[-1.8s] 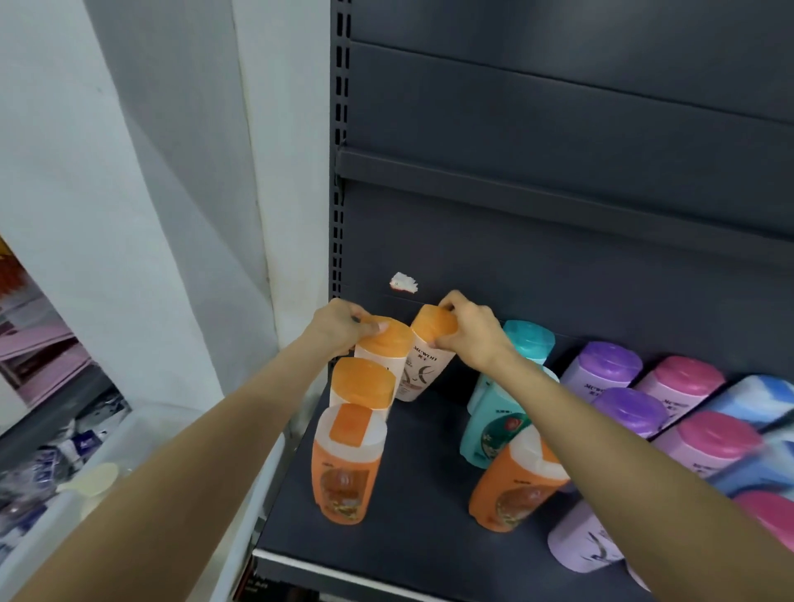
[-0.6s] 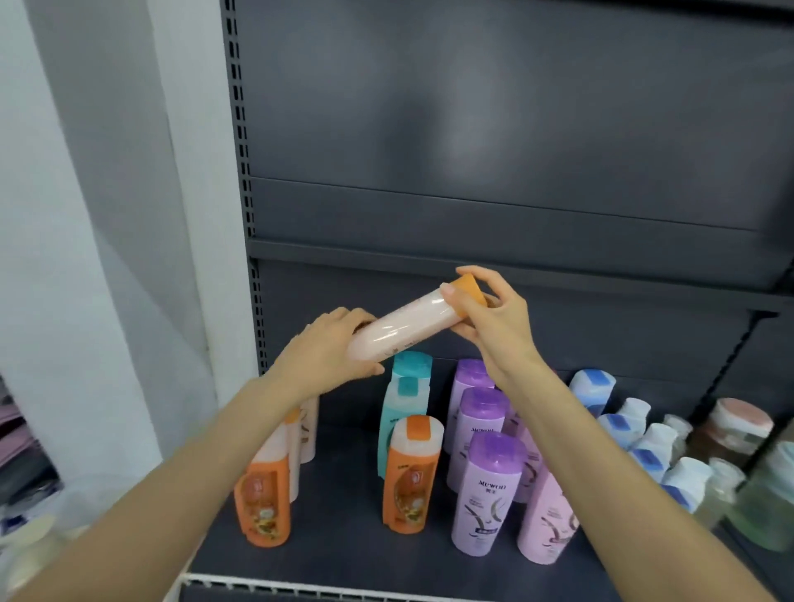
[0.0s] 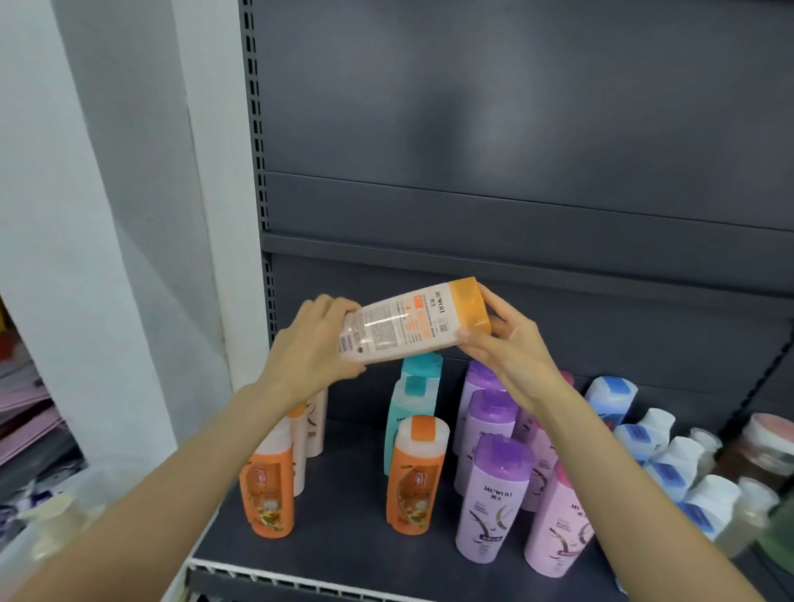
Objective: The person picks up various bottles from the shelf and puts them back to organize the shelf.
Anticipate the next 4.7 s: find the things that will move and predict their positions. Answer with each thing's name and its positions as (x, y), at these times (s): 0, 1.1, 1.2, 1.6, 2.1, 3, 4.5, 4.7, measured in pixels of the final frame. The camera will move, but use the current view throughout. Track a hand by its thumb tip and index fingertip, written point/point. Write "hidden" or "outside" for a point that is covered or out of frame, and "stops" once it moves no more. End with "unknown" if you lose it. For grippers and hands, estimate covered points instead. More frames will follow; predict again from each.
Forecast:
peach shampoo bottle with orange cap: (412, 320) (408, 327) (403, 329) (381, 321) (359, 330) (337, 377) (326, 359) (326, 355)
peach shampoo bottle with orange cap: (315, 420) (315, 420) (315, 420) (315, 420) (315, 420) (313, 402) stops
left hand: (367, 363)/(359, 304) (394, 363)/(386, 322) (397, 369)/(386, 328) (370, 356)/(372, 326) (318, 345)/(321, 326) (309, 370)/(316, 353) stops
right hand: (455, 335)/(467, 286) (441, 282)/(463, 266) (433, 280)/(460, 263) (407, 277)/(417, 251) (357, 303)/(372, 276) (342, 357)/(344, 339) (333, 352)/(334, 341) (334, 350)/(334, 338)

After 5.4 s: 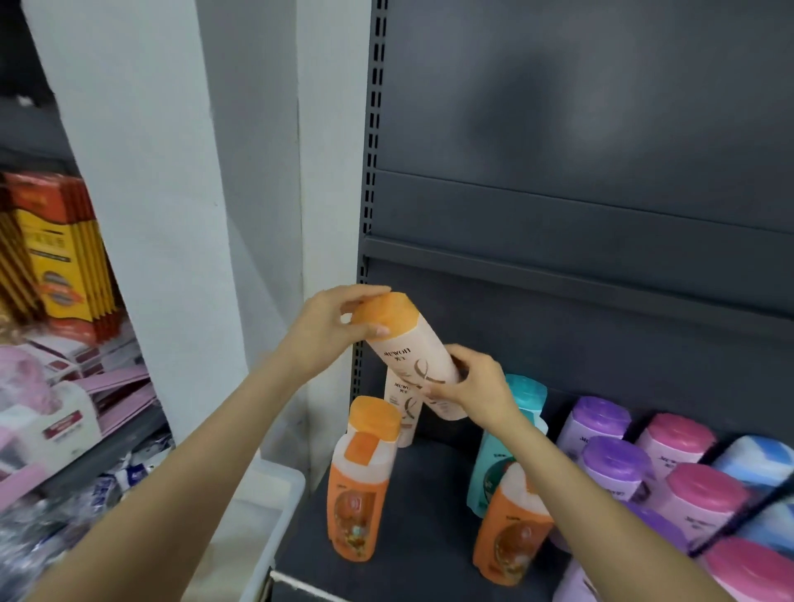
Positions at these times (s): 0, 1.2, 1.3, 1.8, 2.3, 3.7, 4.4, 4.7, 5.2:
peach shampoo bottle with orange cap: (402, 400) (402, 400) (402, 400) (402, 400) (402, 400) (409, 362) stops
peach shampoo bottle with orange cap: (412, 354) (399, 338) (399, 342) (393, 337) (387, 344) (397, 392) (392, 387) (395, 390) (391, 404)
left hand: (391, 325)/(390, 282) (334, 308)/(333, 295) (334, 301)/(334, 299) (345, 295)/(329, 302) (344, 314)/(323, 317) (394, 402)/(411, 367) (389, 395)/(394, 381) (376, 425)/(394, 397) (387, 387)/(398, 357)
right hand: (421, 390)/(428, 352) (449, 369)/(457, 317) (445, 375)/(448, 327) (432, 380)/(442, 329) (427, 393)/(434, 331) (420, 369)/(418, 355) (403, 384)/(403, 367) (403, 389)/(405, 369) (410, 412)/(407, 380)

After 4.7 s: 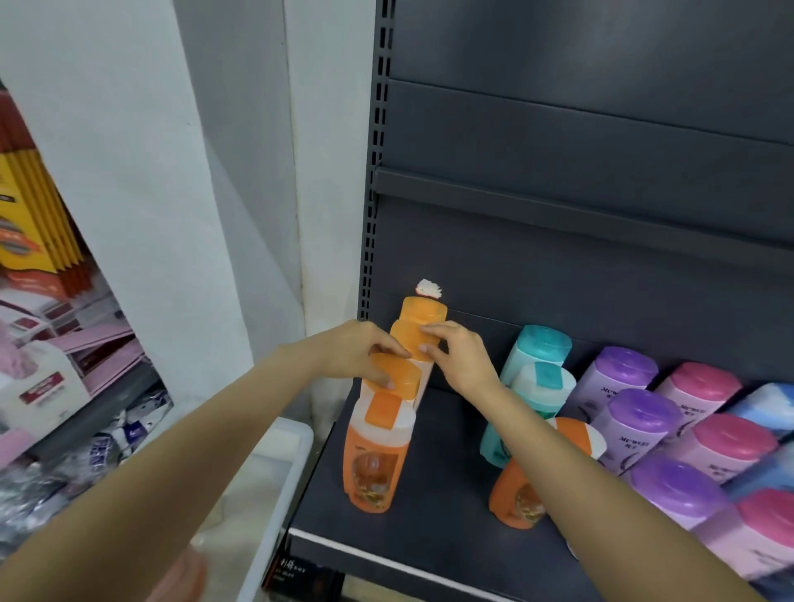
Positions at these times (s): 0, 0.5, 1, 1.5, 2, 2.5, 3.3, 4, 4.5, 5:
peach shampoo bottle with orange cap: (414, 346) (416, 364) (418, 388) (418, 388) (418, 388) (418, 388) (418, 388) (414, 356) (412, 341) (414, 338)
peach shampoo bottle with orange cap: (392, 381) (406, 378) (455, 317) (464, 266) (452, 258) (443, 282) (431, 322) (397, 366) (398, 383) (398, 377)
left hand: (396, 384)/(413, 353) (410, 345)/(418, 311) (428, 277)/(431, 233) (430, 281)/(421, 214) (384, 268)/(375, 207) (409, 256)/(386, 200) (416, 264)/(386, 232) (408, 344)/(405, 302) (396, 388)/(399, 347) (373, 348)/(385, 332)
right hand: (421, 345)/(421, 322) (433, 369)/(427, 335) (462, 348)/(471, 304) (493, 306)/(514, 251) (501, 297)/(531, 239) (483, 330)/(480, 287) (441, 318)/(432, 297) (428, 343)/(418, 326) (427, 345)/(420, 329) (407, 372)/(404, 348)

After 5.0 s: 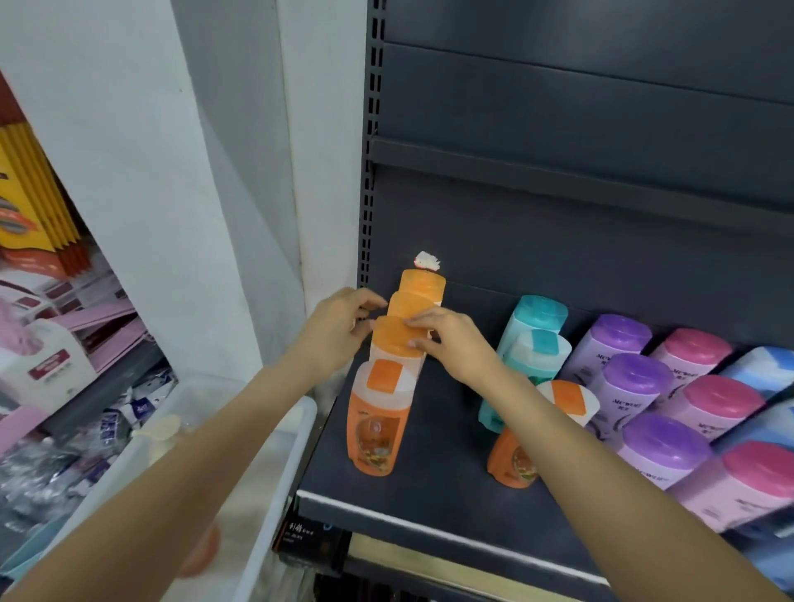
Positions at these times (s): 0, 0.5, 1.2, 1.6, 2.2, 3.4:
peach shampoo bottle with orange cap: (398, 348) (401, 359) (401, 371) stops
orange bottle with white and orange cap: (378, 420) (378, 417) (361, 344) (352, 338) (344, 312) (378, 403)
left hand: (373, 317)/(384, 301) (386, 400)/(391, 357) (278, 334)/(269, 256) (255, 393)/(232, 316) (225, 337)/(210, 270) (395, 380)/(391, 336)
right hand: (407, 341)/(403, 319) (422, 343)/(407, 321) (394, 399)/(394, 340) (409, 383)/(413, 328) (394, 359)/(413, 296) (423, 339)/(425, 314)

